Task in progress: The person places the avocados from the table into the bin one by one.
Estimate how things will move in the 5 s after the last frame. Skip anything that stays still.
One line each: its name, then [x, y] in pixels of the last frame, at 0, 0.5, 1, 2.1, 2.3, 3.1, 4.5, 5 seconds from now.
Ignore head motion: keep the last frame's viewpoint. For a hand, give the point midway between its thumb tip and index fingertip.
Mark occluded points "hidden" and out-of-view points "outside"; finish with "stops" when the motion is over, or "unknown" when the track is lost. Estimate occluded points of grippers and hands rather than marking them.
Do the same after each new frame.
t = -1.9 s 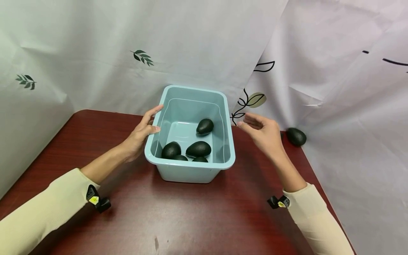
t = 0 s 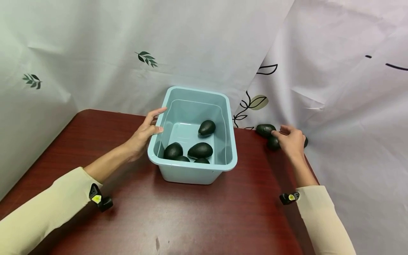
dark green avocado: [275, 142] [275, 142] [278, 143] [281, 143] [282, 141] [281, 126] [249, 115] [242, 112]
right hand: [276, 127] [278, 134] [279, 138] [284, 140] [285, 138] [282, 124] [249, 112] [243, 111]

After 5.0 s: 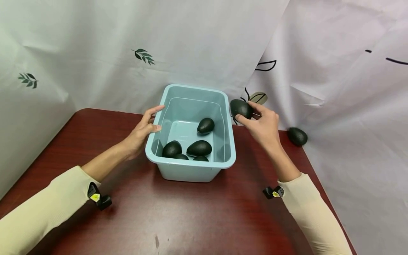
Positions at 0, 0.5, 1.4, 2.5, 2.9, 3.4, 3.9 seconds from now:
dark green avocado: [241, 110] [233, 110] [216, 121] [188, 134] stops
right hand: [241, 108] [233, 109] [216, 119] [233, 119] [246, 115] [255, 115] [262, 117]

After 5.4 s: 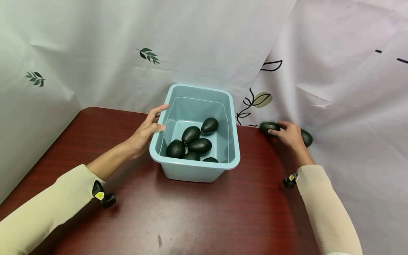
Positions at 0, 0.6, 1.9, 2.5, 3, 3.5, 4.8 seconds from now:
dark green avocado: [270, 129] [270, 130] [270, 127] [271, 123] [269, 121] [263, 119] [252, 115]
right hand: [273, 125] [272, 127] [272, 128] [272, 123] [271, 121] [265, 119] [255, 115]

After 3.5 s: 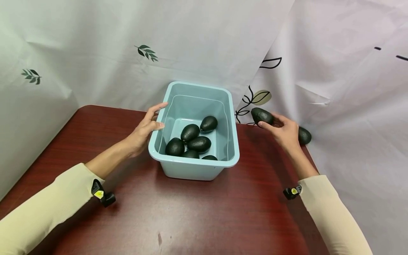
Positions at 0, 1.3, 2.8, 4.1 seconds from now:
dark green avocado: [263, 117] [252, 113] [226, 105] [210, 109]
right hand: [265, 117] [254, 113] [229, 106] [210, 109]

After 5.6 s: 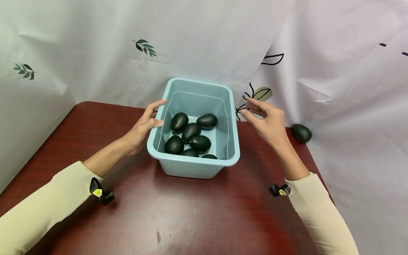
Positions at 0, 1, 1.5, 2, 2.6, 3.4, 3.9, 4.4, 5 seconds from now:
right hand: [244, 105] [271, 109] [281, 112] [289, 115] [297, 118] [305, 126] [305, 132] [303, 132] [300, 134]

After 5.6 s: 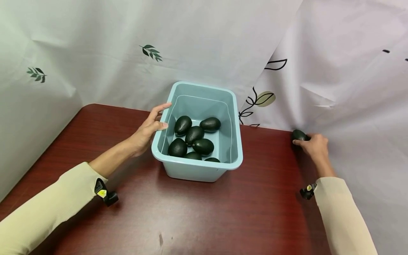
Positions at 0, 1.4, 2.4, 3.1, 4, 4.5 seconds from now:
dark green avocado: [300, 137] [264, 108] [242, 105] [229, 109] [212, 134] [212, 134]
right hand: [302, 138] [264, 108] [242, 106] [229, 110] [216, 113] [223, 113]

